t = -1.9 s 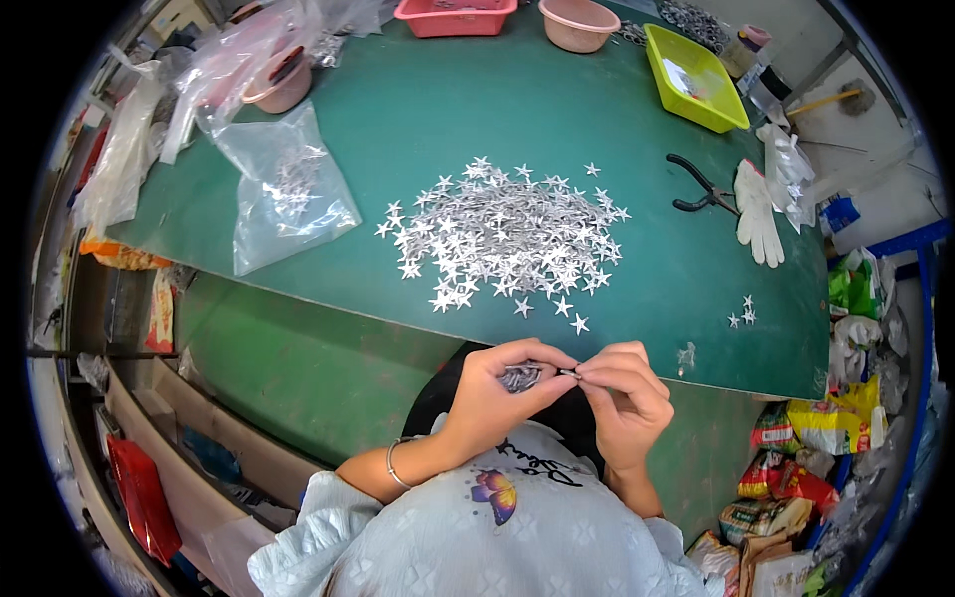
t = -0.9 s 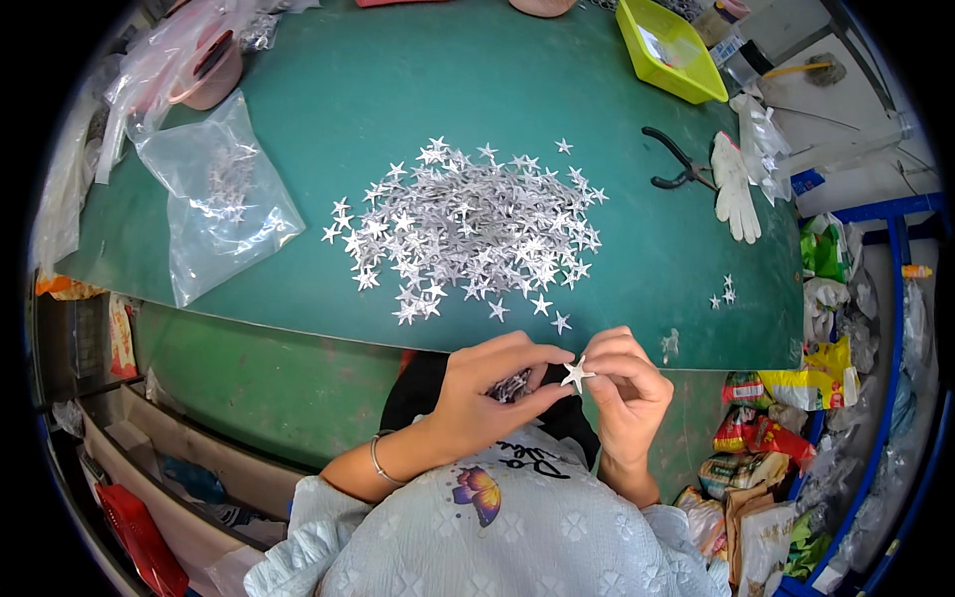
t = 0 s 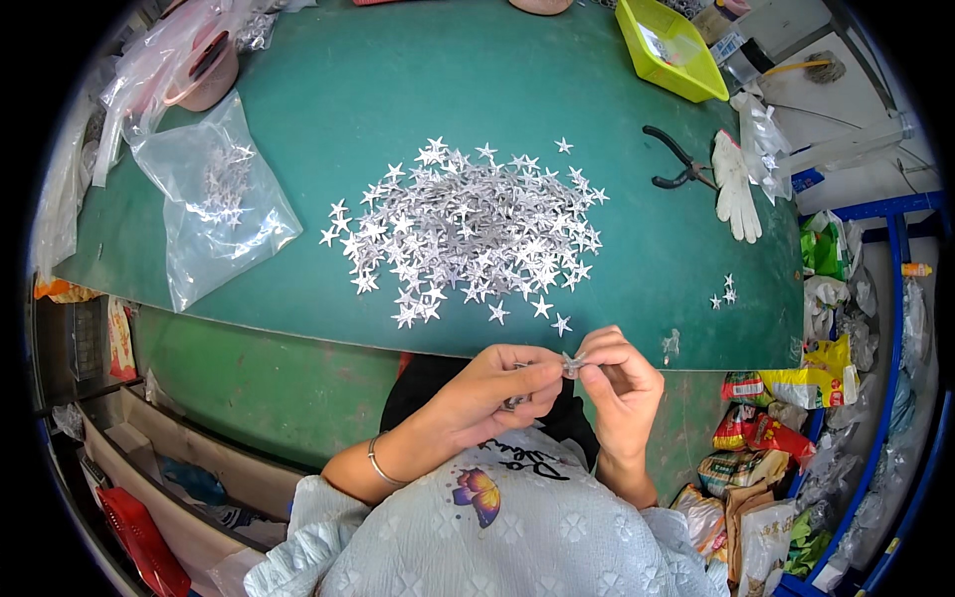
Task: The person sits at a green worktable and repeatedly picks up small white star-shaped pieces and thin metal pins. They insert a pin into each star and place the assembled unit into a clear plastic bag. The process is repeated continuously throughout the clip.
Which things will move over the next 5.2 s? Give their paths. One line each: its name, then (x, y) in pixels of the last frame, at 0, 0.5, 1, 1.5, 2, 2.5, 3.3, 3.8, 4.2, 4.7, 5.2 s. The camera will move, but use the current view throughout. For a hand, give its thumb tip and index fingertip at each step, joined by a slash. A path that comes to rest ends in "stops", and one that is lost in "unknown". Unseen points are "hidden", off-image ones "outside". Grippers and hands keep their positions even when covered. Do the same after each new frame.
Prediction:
handful of silver stars: (513, 400) (514, 391) (508, 346) (507, 369) (507, 375) (513, 372) (513, 358) (511, 361) (504, 352) (512, 367) (503, 366)
small silver-white star: hidden hidden (578, 319) (563, 361) (561, 366) hidden hidden hidden hidden hidden hidden
small silver-white star: hidden hidden hidden hidden hidden (575, 274) (567, 354) (553, 345) hidden hidden hidden
small silver-white star: (561, 324) (561, 324) (561, 324) (561, 324) (561, 324) (561, 324) (561, 324) (561, 324) (560, 325) (576, 343) (560, 367)
left hand: (551, 363)/(564, 383) (532, 356)/(545, 385) (543, 346)/(552, 336) (555, 380)/(562, 348) (548, 370)/(556, 352) (526, 343)/(535, 357) (551, 357)/(556, 349) (537, 341)/(539, 352) (503, 314)/(521, 332) (530, 344)/(546, 340) (544, 369)/(547, 363)
right hand: (572, 372)/(579, 365) (599, 283)/(602, 267) (586, 324)/(581, 321) (575, 360)/(576, 353) (564, 363)/(565, 361) (581, 289)/(588, 276) (577, 347)/(573, 342) (573, 345)/(572, 340) (568, 336)/(578, 319) (581, 343)/(584, 336) (567, 367)/(570, 359)

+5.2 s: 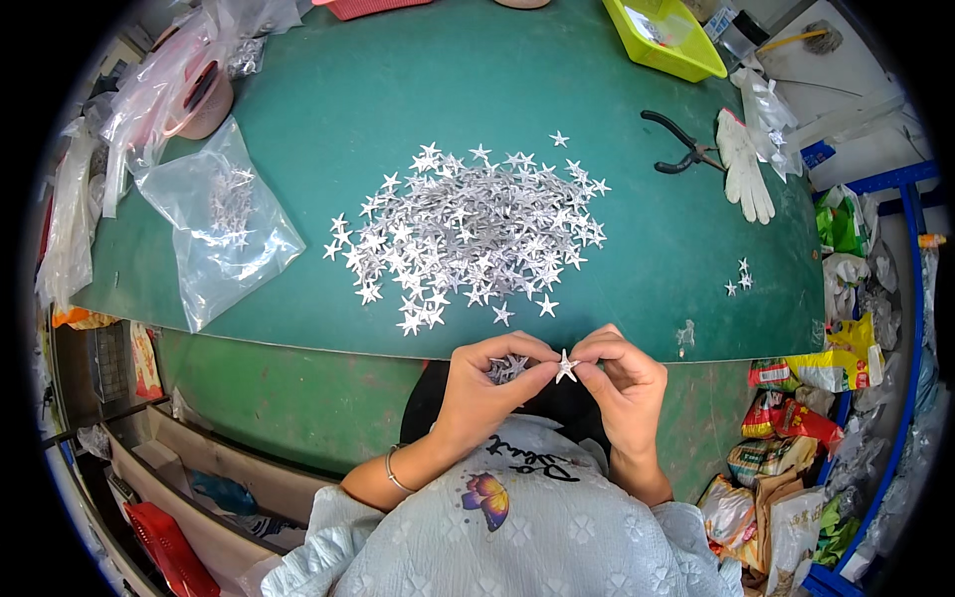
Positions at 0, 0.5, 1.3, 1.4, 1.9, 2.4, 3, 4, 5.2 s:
handful of silver stars: (507, 369) (509, 368) (492, 369) (492, 370) (486, 371) (501, 357) (512, 375) (514, 381) (514, 382)
small silver-white star: (546, 306) (546, 306) (546, 307) (552, 306) (548, 332) (575, 332) (573, 356) (573, 381) (572, 390)
left hand: (549, 370)/(552, 364) (546, 367)/(553, 368) (494, 329)/(506, 343) (494, 329)/(505, 341) (492, 325)/(508, 333) (534, 352)/(540, 341) (555, 371)/(559, 355) (557, 381)/(565, 371) (557, 387)/(563, 377)
right hand: (573, 367)/(575, 358) (572, 368)/(575, 357) (558, 319)/(565, 302) (564, 317)/(570, 303) (561, 342)/(564, 321) (572, 343)/(584, 324) (564, 368)/(585, 353) (569, 394)/(584, 375) (572, 392)/(586, 382)

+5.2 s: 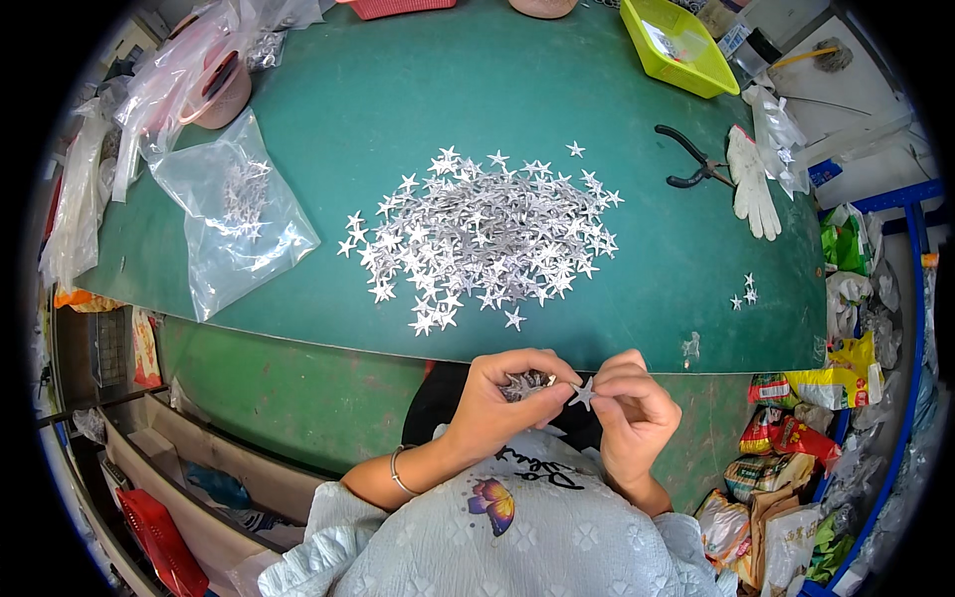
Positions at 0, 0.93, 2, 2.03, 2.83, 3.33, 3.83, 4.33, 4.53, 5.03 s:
handful of silver stars: (525, 385) hidden (512, 367) (514, 369) (490, 353) hidden hidden hidden hidden (580, 346)
small silver-white star: (583, 394) hidden (581, 369) (579, 369) hidden hidden hidden hidden hidden hidden
left hand: (567, 391)/(573, 382) (599, 330)/(603, 347) (552, 364)/(565, 345) (555, 368)/(568, 351) (534, 356)/(534, 340) (596, 300)/(582, 332) (649, 286)/(658, 309) (659, 261)/(667, 280) (660, 264)/(668, 282) (575, 303)/(593, 312)
right hand: (581, 396)/(596, 387) (567, 430)/(556, 434) (584, 372)/(598, 363) (582, 373)/(596, 364) (554, 369)/(554, 359) (647, 339)/(649, 344) (662, 308)/(662, 314) (685, 330)/(682, 332) (676, 329)/(677, 331) (676, 324)/(683, 313)

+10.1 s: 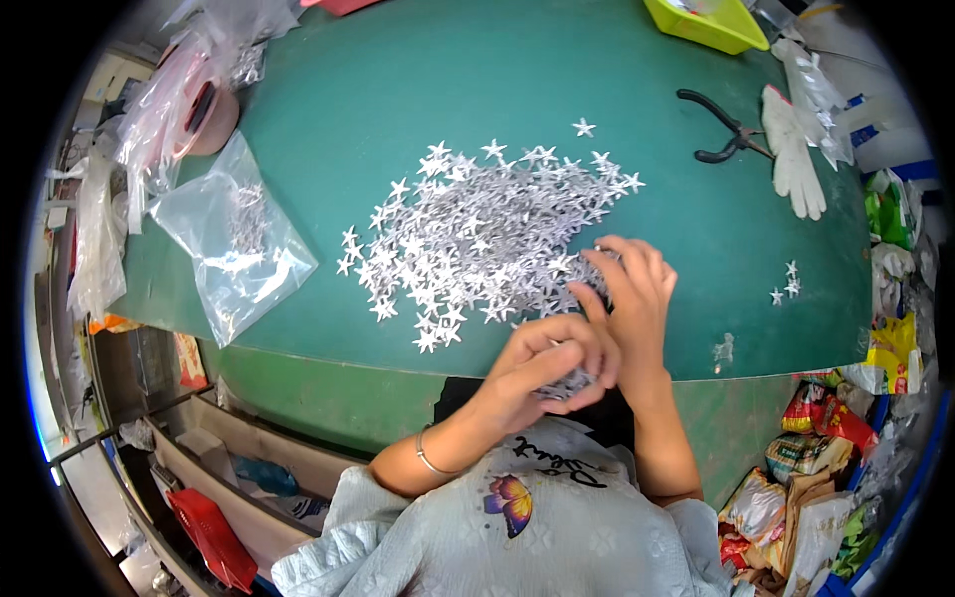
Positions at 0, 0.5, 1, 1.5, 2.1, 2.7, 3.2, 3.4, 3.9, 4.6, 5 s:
handful of silver stars: (564, 382) (552, 372) (550, 357) (541, 386) (541, 408) (538, 409) (537, 406) (542, 402) (552, 391) (548, 384) (547, 372)
small silver-white star: hidden (647, 271) (625, 353) (613, 381) (620, 398) (616, 403) (612, 402) (612, 397) hidden hidden hidden
small silver-white star: hidden hidden hidden hidden hidden hidden hidden hidden hidden (638, 276) (610, 344)
left hand: (569, 341)/(588, 369) (569, 342)/(579, 339) (591, 364)/(595, 334) (588, 384)/(597, 371) (587, 409)/(602, 394) (587, 409)/(598, 396) (584, 407)/(597, 391) (589, 407)/(598, 388) (565, 377)/(580, 370) (559, 348)/(572, 351) (575, 369)/(589, 348)
right hand: (576, 291)/(591, 256) (637, 292)/(653, 262) (642, 347)/(622, 336) (624, 374)/(621, 357) (619, 406)/(624, 376) (612, 412)/(621, 383) (602, 418)/(621, 387) (602, 410)/(620, 386) (620, 374)/(621, 350) (649, 288)/(652, 280) (625, 352)/(629, 346)

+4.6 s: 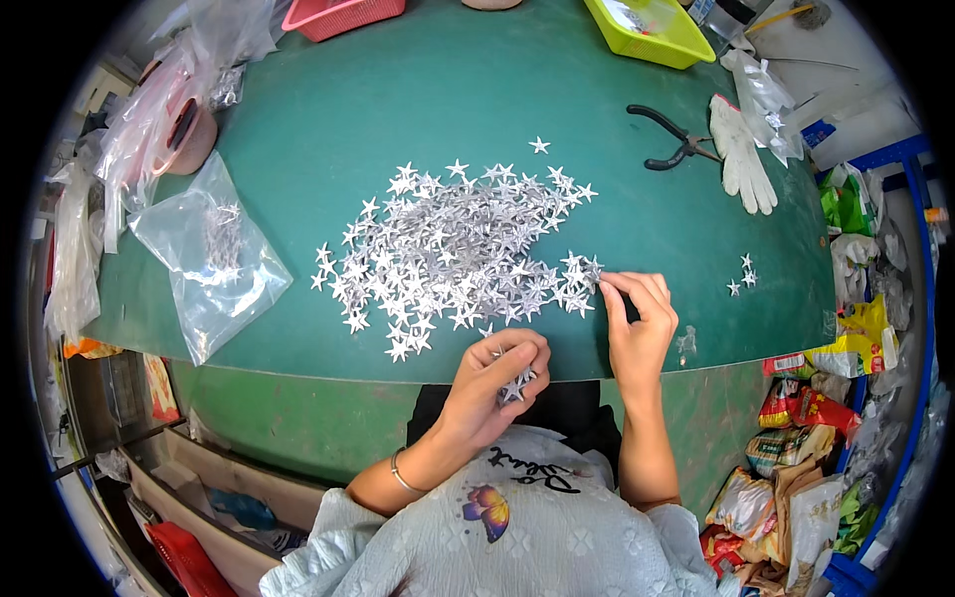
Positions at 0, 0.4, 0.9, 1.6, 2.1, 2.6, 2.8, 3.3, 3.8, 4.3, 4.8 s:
small silver-white star: (595, 278) (572, 339) (565, 375) (568, 377) (570, 378) hidden hidden hidden hidden hidden hidden
small silver-white star: hidden hidden hidden hidden hidden (587, 273) (588, 279) (575, 360) (573, 384) stops
left hand: (524, 347)/(537, 350) (541, 365)/(553, 346) (548, 384)/(554, 376) (554, 391)/(550, 370) (561, 393)/(561, 376) (526, 356)/(537, 365) (525, 350)/(542, 348) (556, 375)/(566, 355) (549, 385)/(553, 378) (548, 393)/(551, 381) (554, 401)/(561, 367)
right hand: (606, 288)/(609, 280) (588, 346)/(590, 338) (573, 379)/(584, 370) (578, 384)/(580, 376) (575, 379)/(578, 378) (594, 284)/(594, 266) (596, 294)/(597, 278) (580, 367)/(585, 353) (575, 394)/(583, 388) (570, 389)/(586, 383) (574, 389)/(591, 384)

